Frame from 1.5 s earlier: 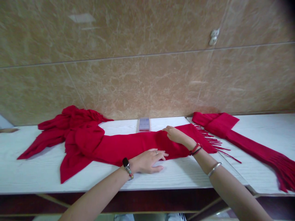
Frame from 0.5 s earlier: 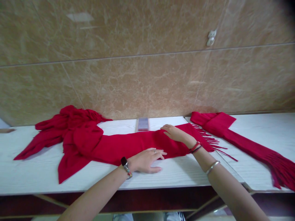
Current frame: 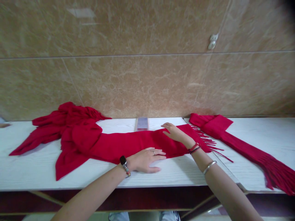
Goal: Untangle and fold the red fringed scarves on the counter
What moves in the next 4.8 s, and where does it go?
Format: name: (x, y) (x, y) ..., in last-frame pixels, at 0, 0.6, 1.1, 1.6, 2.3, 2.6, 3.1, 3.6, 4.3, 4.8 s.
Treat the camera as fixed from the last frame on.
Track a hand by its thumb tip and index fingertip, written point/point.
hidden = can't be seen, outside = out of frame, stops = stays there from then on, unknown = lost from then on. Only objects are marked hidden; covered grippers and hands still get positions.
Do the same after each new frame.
left hand: (161, 172)/(168, 159) (154, 154)/(157, 146) (154, 154)/(157, 145) (153, 154)/(156, 145) (154, 154)/(157, 145) (154, 155)/(157, 145) (154, 154)/(157, 145) (154, 154)/(156, 145) (154, 154)/(156, 145) (156, 160)/(159, 151)
right hand: (163, 132)/(160, 127) (160, 139)/(157, 131) (171, 144)/(167, 137) (175, 137)/(173, 130) (171, 135)/(168, 131) (177, 133)/(174, 128) unknown

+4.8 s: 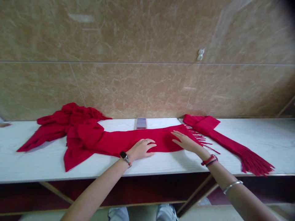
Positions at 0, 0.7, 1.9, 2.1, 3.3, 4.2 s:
left hand: (154, 153)/(157, 146) (167, 146)/(168, 147) (168, 148)/(169, 150) (168, 149)/(171, 151) (172, 156)/(170, 155) (174, 161)/(173, 154)
right hand: (174, 141)/(170, 135) (183, 147)/(178, 146) (184, 145)/(182, 147) (185, 148)/(182, 149) (176, 142)/(168, 142) (174, 137)/(167, 140)

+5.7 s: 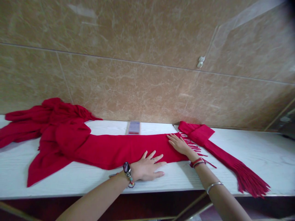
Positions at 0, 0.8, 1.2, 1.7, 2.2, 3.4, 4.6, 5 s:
left hand: (164, 174)/(166, 162) (168, 163)/(167, 159) (166, 157)/(167, 157) (166, 157)/(167, 159) (166, 159)/(170, 161) (176, 174)/(176, 167) (149, 159)/(152, 150) (127, 165)/(133, 156)
right hand: (169, 142)/(166, 136) (171, 142)/(167, 138) (179, 156)/(174, 155) (179, 158)/(177, 159) unknown

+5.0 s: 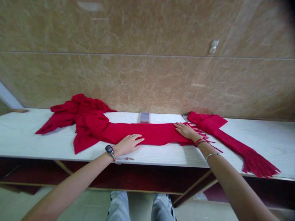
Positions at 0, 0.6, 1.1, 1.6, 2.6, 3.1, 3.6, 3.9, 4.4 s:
left hand: (140, 145)/(145, 139) (135, 140)/(141, 139) (134, 139)/(142, 139) (142, 148)/(150, 145) (151, 140)/(155, 136) (150, 140)/(155, 135) (150, 140)/(155, 135) (149, 140)/(151, 132) (132, 130)/(127, 124)
right hand: (177, 129)/(173, 125) (168, 144)/(160, 140) (170, 143)/(162, 140) (170, 145)/(162, 142) (171, 145)/(169, 145) (163, 148)/(159, 140) (161, 135)/(161, 127) stops

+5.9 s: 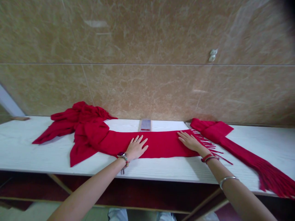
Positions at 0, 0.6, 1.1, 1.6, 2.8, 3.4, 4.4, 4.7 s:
right hand: (180, 140)/(176, 136) (175, 137)/(172, 133) (173, 143)/(171, 137) unknown

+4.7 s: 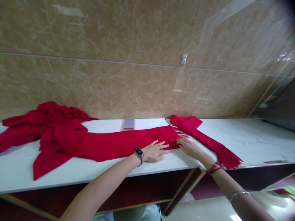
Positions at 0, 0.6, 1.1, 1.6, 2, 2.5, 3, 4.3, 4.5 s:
left hand: (164, 157)/(171, 152) (165, 157)/(170, 151) (165, 157)/(170, 153) (166, 158)/(166, 149) (160, 143)/(163, 141) (156, 149)/(159, 142) (155, 143)/(160, 142) (155, 150)/(165, 148) (164, 146)/(167, 143)
right hand: (180, 144)/(176, 145) (172, 143)/(167, 143) (173, 142)/(167, 143) (173, 144)/(166, 141) (168, 142)/(165, 137) (171, 139)/(168, 132) (175, 143)/(169, 142) (181, 147)/(173, 144) (176, 148)/(169, 142)

